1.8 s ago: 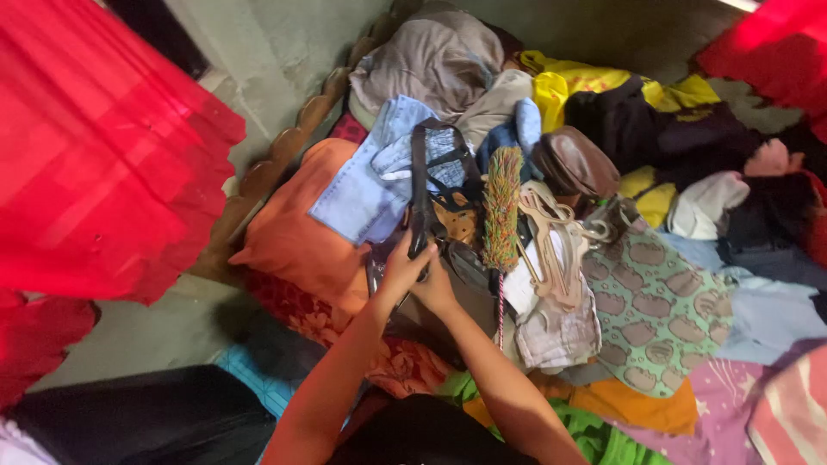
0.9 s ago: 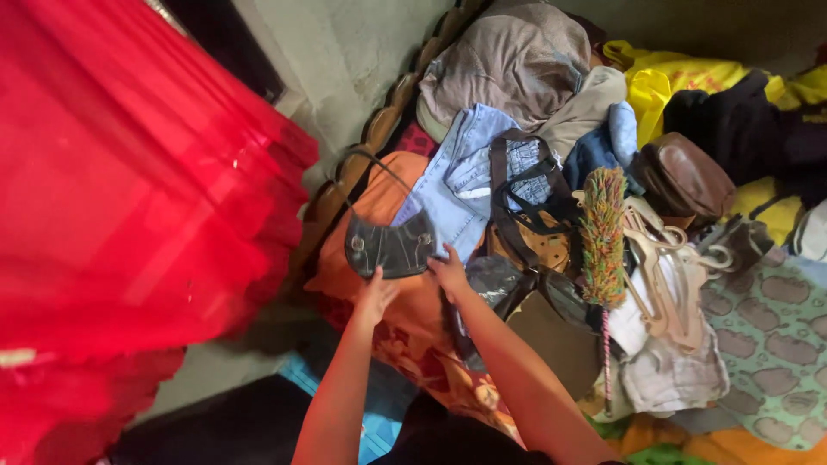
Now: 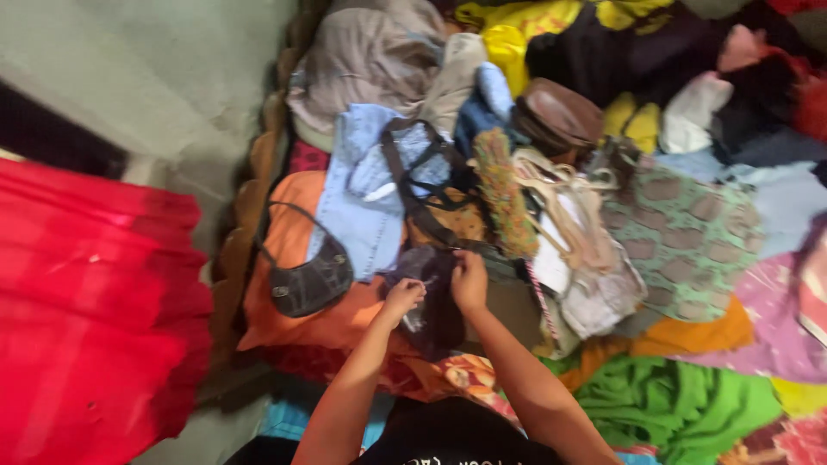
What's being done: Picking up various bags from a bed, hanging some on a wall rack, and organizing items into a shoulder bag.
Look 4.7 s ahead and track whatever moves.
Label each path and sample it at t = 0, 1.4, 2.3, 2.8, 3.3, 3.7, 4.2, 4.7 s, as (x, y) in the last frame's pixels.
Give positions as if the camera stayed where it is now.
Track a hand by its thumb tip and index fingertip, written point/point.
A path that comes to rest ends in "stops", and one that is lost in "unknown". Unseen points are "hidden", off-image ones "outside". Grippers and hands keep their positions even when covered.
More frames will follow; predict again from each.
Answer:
brown leather messenger bag: (498, 304) (512, 286) (449, 282) (451, 277) (453, 279) (457, 293) (444, 271) (444, 277)
multicolored yarn duster: (507, 196) (532, 160) (462, 262) (534, 234) (525, 227) (504, 224) (490, 231) (486, 218)
left hand: (422, 285)/(423, 285) (422, 252)/(424, 227) (426, 311)/(424, 308) (426, 309)/(423, 311) (426, 307)/(433, 310) (434, 315)/(411, 290) (396, 269)/(398, 268) (430, 299)/(427, 271)
right hand: (458, 265)/(456, 253) (523, 240)/(531, 212) (494, 299)/(493, 282) (519, 285)/(535, 266) (516, 273)/(530, 255) (511, 271)/(515, 254) (503, 284)/(504, 267) (493, 283)/(500, 269)

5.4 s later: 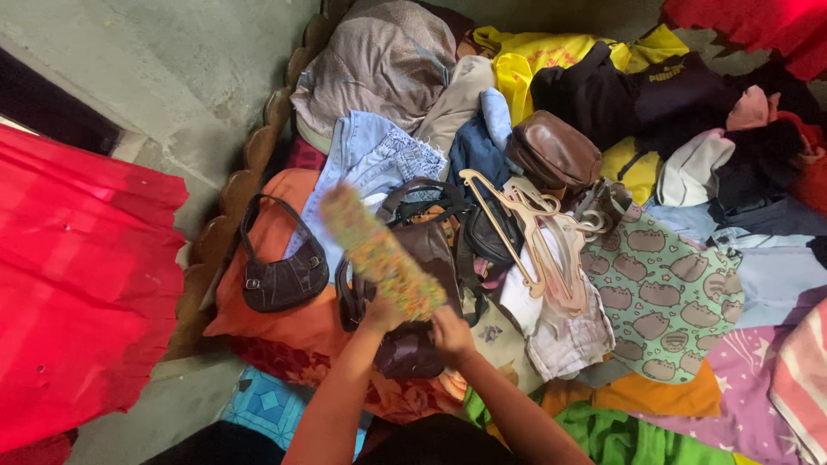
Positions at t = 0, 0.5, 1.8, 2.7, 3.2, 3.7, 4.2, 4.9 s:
small black handbag with buckles: (287, 283) (287, 283) (287, 283) (287, 283) (296, 291) (361, 327) (396, 401) outside
brown leather messenger bag: (420, 262) (396, 265) (414, 306) (404, 296) (396, 321) (396, 363) stops
multicolored yarn duster: (382, 254) (427, 232) (525, 213) stops
left hand: (410, 314)/(403, 286) (410, 312)/(415, 275) (373, 295)/(359, 284) (355, 288)/(352, 283) (320, 283)/(330, 285) (383, 321)/(385, 311) (371, 309)/(373, 306) outside
right hand: (437, 322)/(433, 315) (453, 297)/(451, 283) (428, 333)/(419, 308) (423, 322)/(420, 305) (382, 317)/(380, 309) (423, 261)/(422, 251) (432, 267)/(419, 262) (298, 398)/(302, 394)

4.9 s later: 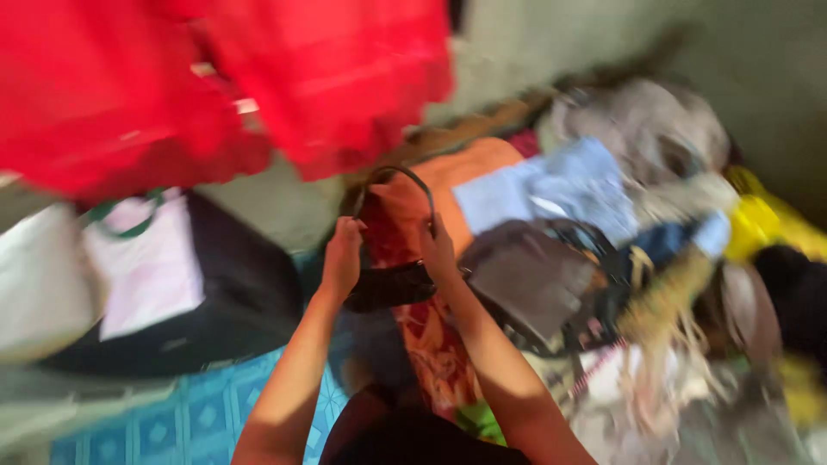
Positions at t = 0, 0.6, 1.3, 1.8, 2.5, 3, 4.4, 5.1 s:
small black handbag with buckles: (388, 287) (151, 454) outside outside hidden hidden hidden hidden
left hand: (352, 223)/(361, 229) outside/(45, 439) outside unknown
right hand: (422, 222)/(422, 225) (142, 332)/(148, 338) outside outside unknown

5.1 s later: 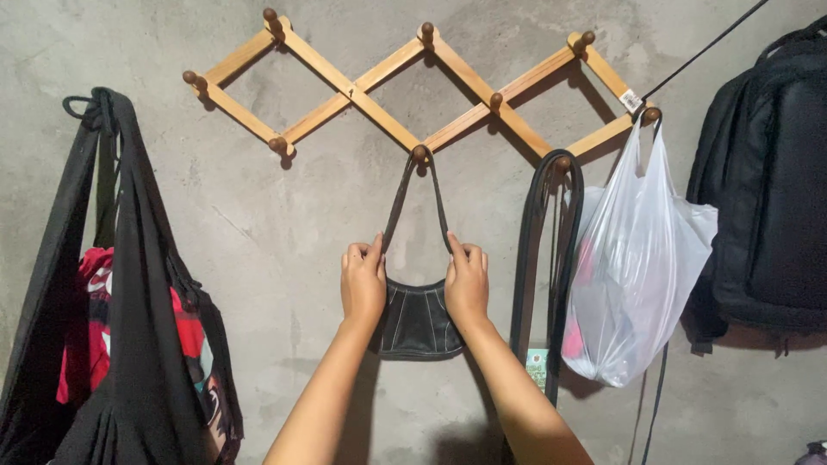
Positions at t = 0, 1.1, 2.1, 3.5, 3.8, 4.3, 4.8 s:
small black handbag with buckles: (416, 322) (404, 284) hidden hidden hidden hidden hidden
left hand: (382, 258)/(382, 234) (448, 305)/(430, 265) outside unknown
right hand: (452, 259)/(448, 234) (460, 287)/(469, 256) outside unknown

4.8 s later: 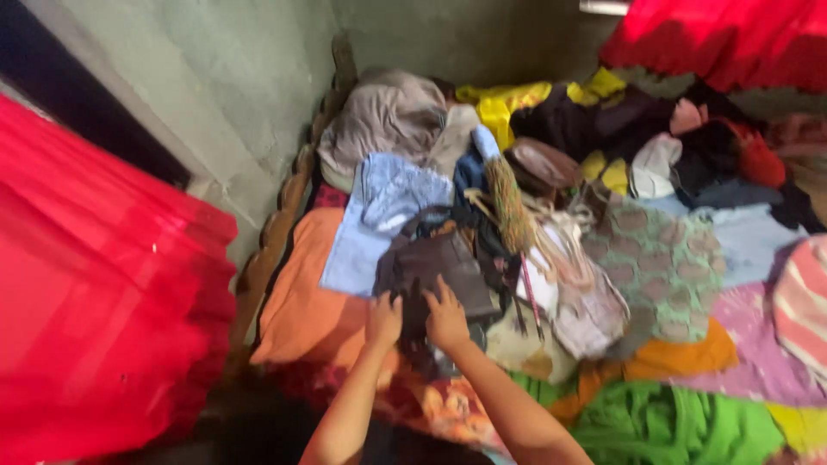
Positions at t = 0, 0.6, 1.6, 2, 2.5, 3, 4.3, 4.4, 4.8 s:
brown leather messenger bag: (439, 278) (447, 285) (445, 303) (449, 288) (451, 260) (449, 283) (455, 283) (450, 283) (438, 290)
left hand: (398, 297)/(387, 291) (400, 263)/(382, 265) (440, 284)/(441, 257) (435, 274)/(426, 254) (405, 221)/(413, 208) (401, 252)/(404, 245) (371, 229)/(372, 215) (370, 239)/(367, 225) (460, 281)/(443, 258)
right hand: (435, 319)/(426, 291) (439, 277)/(431, 264) (423, 226)/(419, 237) (413, 215)/(398, 215) (402, 214)/(400, 155) (420, 261)/(432, 192) (524, 173)/(507, 160) (538, 175)/(525, 159) (481, 187)/(450, 169)

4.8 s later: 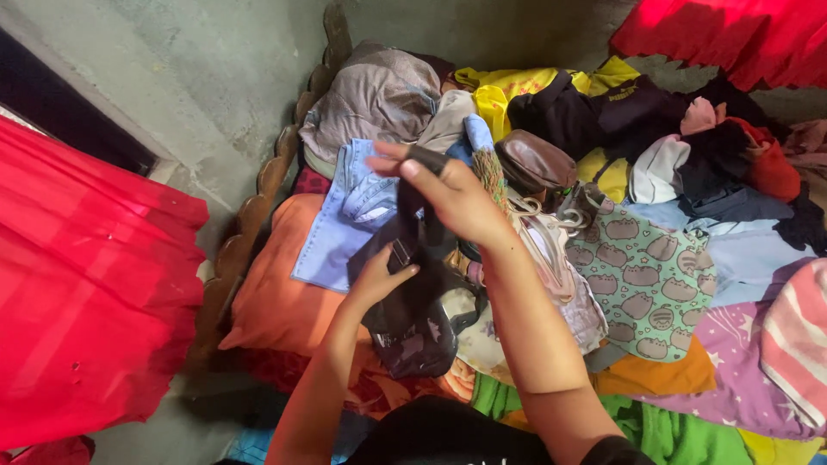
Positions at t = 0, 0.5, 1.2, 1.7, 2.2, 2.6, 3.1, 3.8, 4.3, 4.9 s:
brown leather messenger bag: (403, 278) (374, 268) (343, 280) (312, 327) (297, 356) (274, 456) outside (285, 423) (306, 352) (348, 325)
left hand: (415, 270)/(401, 244) (346, 211)/(333, 200) (310, 209)/(307, 211) (219, 243)/(234, 267) (133, 291)/(140, 289) (117, 316)/(67, 292) (7, 461)/(42, 409) (163, 350)/(169, 324) (275, 333)/(247, 309) (331, 312)/(336, 303)
right hand: (406, 165)/(379, 144) (383, 221)/(361, 176) (347, 268)/(363, 208) (298, 255)/(284, 247) (249, 299)/(252, 312) (208, 378)/(210, 377) (245, 415)/(223, 380) (325, 245)/(323, 235) (439, 163)/(435, 166) (311, 272)/(307, 279)

